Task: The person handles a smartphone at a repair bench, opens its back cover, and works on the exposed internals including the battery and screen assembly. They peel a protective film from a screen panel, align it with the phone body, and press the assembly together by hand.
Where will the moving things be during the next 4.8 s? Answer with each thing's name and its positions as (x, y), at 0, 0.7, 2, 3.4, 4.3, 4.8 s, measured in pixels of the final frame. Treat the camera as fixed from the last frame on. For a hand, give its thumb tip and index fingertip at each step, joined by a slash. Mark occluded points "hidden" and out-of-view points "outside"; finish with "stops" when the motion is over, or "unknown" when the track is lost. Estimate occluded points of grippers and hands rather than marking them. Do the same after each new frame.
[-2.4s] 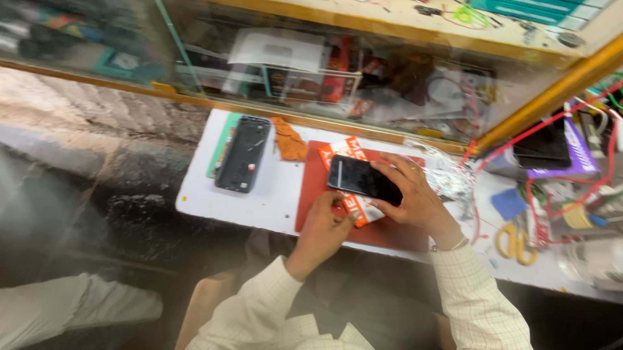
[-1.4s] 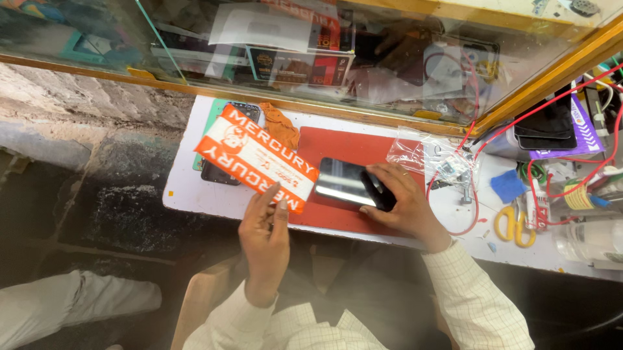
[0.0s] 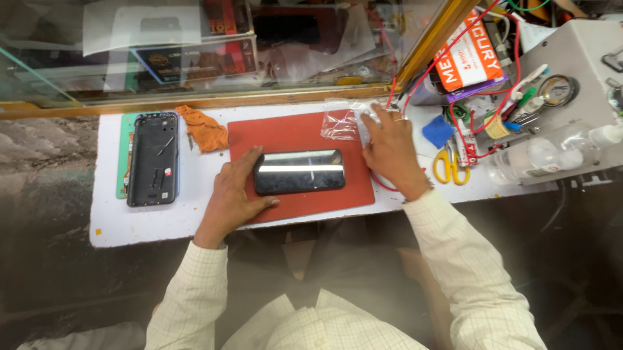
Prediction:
black smartphone: (299, 172) (299, 172) (299, 172) (322, 134) (321, 128) (324, 124)
clear plastic bag with small part: (352, 121) (463, 76) (420, 128) (401, 148) stops
left hand: (275, 203)/(258, 149) (271, 199)/(257, 151) (273, 200)/(252, 147) (307, 146)/(319, 108) (314, 144)/(313, 120) (313, 138)/(314, 117)
right hand: (370, 145)/(363, 118) (475, 88)/(464, 82) (425, 146)/(429, 139) (319, 170)/(326, 93) (315, 159)/(325, 94) (317, 155)/(332, 95)

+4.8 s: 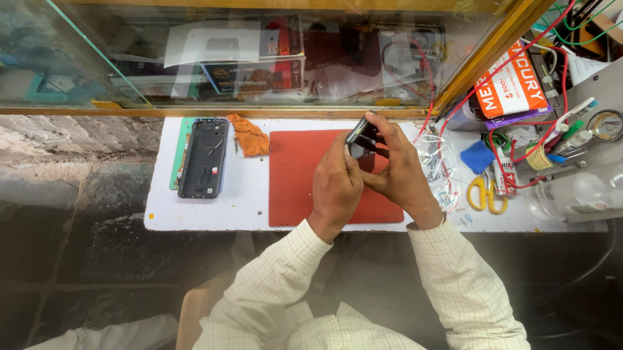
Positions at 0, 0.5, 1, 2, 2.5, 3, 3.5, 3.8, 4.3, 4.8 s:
black smartphone: (360, 139) (367, 142) (364, 143) (377, 156) (364, 163) (357, 169) (362, 170) (346, 181) (334, 181) (345, 180)
grey phone back cover: hidden hidden hidden hidden (340, 159) (306, 164) (239, 191) (143, 196) (179, 178) (284, 169)
left hand: (348, 151)/(351, 132) (350, 164)/(351, 136) (346, 149)/(349, 136) (363, 201)/(368, 142) (340, 179)/(345, 160) (290, 163)/(316, 165) (231, 205)/(254, 191) (146, 210)/(148, 198) (177, 193)/(175, 180) (282, 184)/(279, 168)
right hand: (350, 168)/(370, 113) (347, 168)/(380, 124) (345, 166)/(382, 128) (371, 183)/(398, 125) (386, 149)/(373, 118) (373, 140)/(347, 139) (355, 143)/(344, 142) (329, 163)/(320, 160) (328, 167)/(326, 157) (416, 172)/(393, 152)

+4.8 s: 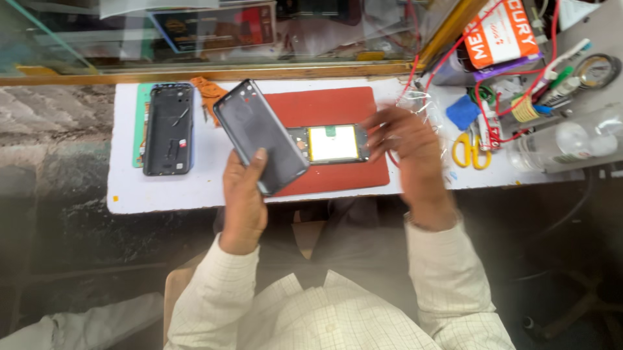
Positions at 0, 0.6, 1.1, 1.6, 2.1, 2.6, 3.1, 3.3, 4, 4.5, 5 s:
grey phone back cover: (261, 137) (302, 106) (297, 97) stops
clear plastic bag with small part: (424, 117) (424, 117) (424, 117) (424, 117) (424, 117) (424, 117) (424, 117) (424, 117) (423, 125) (452, 91) (447, 116)
clear spray bottle: (567, 144) (567, 144) (567, 144) (567, 144) (567, 144) (567, 144) (567, 144) (574, 139) (590, 130) stops
left hand: (260, 154)/(255, 136) (299, 173)/(284, 129) (287, 178)/(276, 136) (284, 178)/(275, 136) (284, 178)/(276, 137) (283, 178)/(276, 139) (285, 179)/(278, 139) (283, 177)/(275, 138) (283, 174)/(271, 136) (285, 176)/(274, 137) (283, 172)/(274, 142)
right hand: (405, 131)/(379, 111) (326, 90)/(321, 80) (332, 75)/(340, 62) (452, 278)/(397, 234) outside outside outside (530, 151)/(598, 148) (415, 188)/(422, 165) (458, 113)/(460, 106) (433, 142)/(436, 124)

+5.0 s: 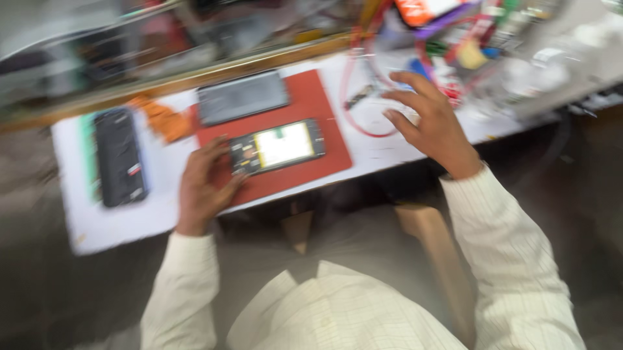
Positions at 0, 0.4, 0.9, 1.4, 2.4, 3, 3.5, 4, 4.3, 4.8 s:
black phone frame: (119, 157) (119, 157) (107, 153) (109, 151) (114, 158) stops
clear spray bottle: (545, 66) (545, 66) (545, 66) (545, 66) (545, 66) (545, 66) (522, 67) (478, 67) (471, 71) (440, 80)
left hand: (245, 177)/(226, 149) (163, 184)/(83, 186) (132, 180)/(81, 180) (131, 180)/(79, 176) (193, 180)/(167, 177) (201, 176)/(181, 173) stops
right hand: (387, 115)/(386, 96) (283, 170)/(271, 156) (219, 203)/(203, 193) (186, 252)/(164, 220) (345, 196)/(342, 183) outside (471, 90)/(516, 78) (435, 93)/(494, 68) (429, 97)/(493, 77) (415, 102)/(472, 78)

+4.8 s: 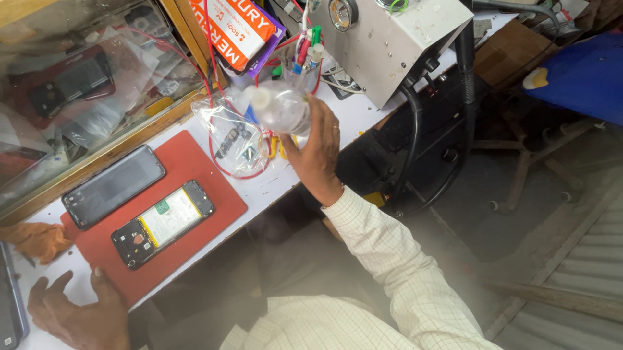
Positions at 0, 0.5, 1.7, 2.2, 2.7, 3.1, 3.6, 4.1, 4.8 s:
clear plastic bag with small part: (232, 136) (232, 136) (232, 136) (232, 136) (232, 136) (232, 136) (232, 136) (232, 136) (216, 118)
clear spray bottle: (280, 109) (314, 90) (314, 90) (314, 90) (314, 90) (314, 90) (327, 76) (336, 83) (336, 83)
small white scrap: hidden hidden hidden (350, 54) (374, 27) hidden hidden hidden hidden
left hand: (102, 276)/(76, 284) (99, 281)/(74, 283) (100, 272)/(73, 278) (105, 273)/(79, 279) (109, 269)/(79, 273) (119, 269)/(86, 269) (161, 270)/(113, 240) (156, 262)/(113, 238) (147, 263)/(107, 242)
right hand: (279, 131)/(311, 95) (345, 87)/(340, 77) (314, 69)/(321, 62) (351, 61)/(349, 60) (378, 34)/(383, 37) (375, 44)/(391, 26) (305, 96)/(352, 46) (318, 99)/(344, 75) (264, 133)/(253, 119)

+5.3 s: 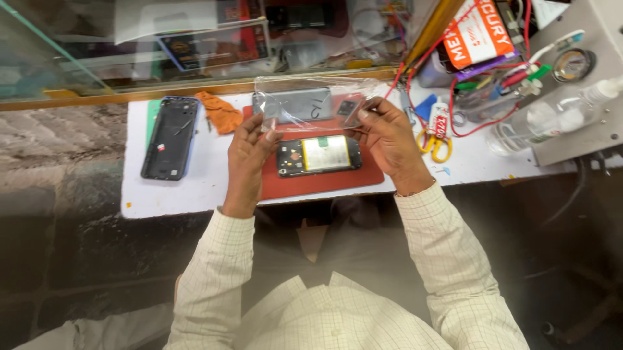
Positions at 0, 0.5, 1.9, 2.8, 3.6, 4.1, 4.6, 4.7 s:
clear plastic bag with small part: (316, 102) (263, 127) (287, 107) (302, 105) (335, 98) (353, 97) (308, 104) (298, 110)
black phone frame: (169, 138) (169, 138) (175, 139) (127, 135) (130, 134) (142, 135) (171, 140) (172, 140)
left hand: (271, 135)/(263, 116) (220, 142)/(222, 141) (187, 171)/(142, 160) (146, 170)/(92, 169) (153, 170)/(99, 169) (164, 170)/(109, 168) (187, 172)/(138, 164) (189, 171)/(141, 164)
right hand: (364, 111)/(363, 107) (300, 124)/(299, 119) (319, 122)/(318, 109) (335, 122)/(334, 111) (369, 120)/(371, 109) (388, 122)/(389, 111) (356, 130)/(352, 123) (346, 133)/(341, 126)

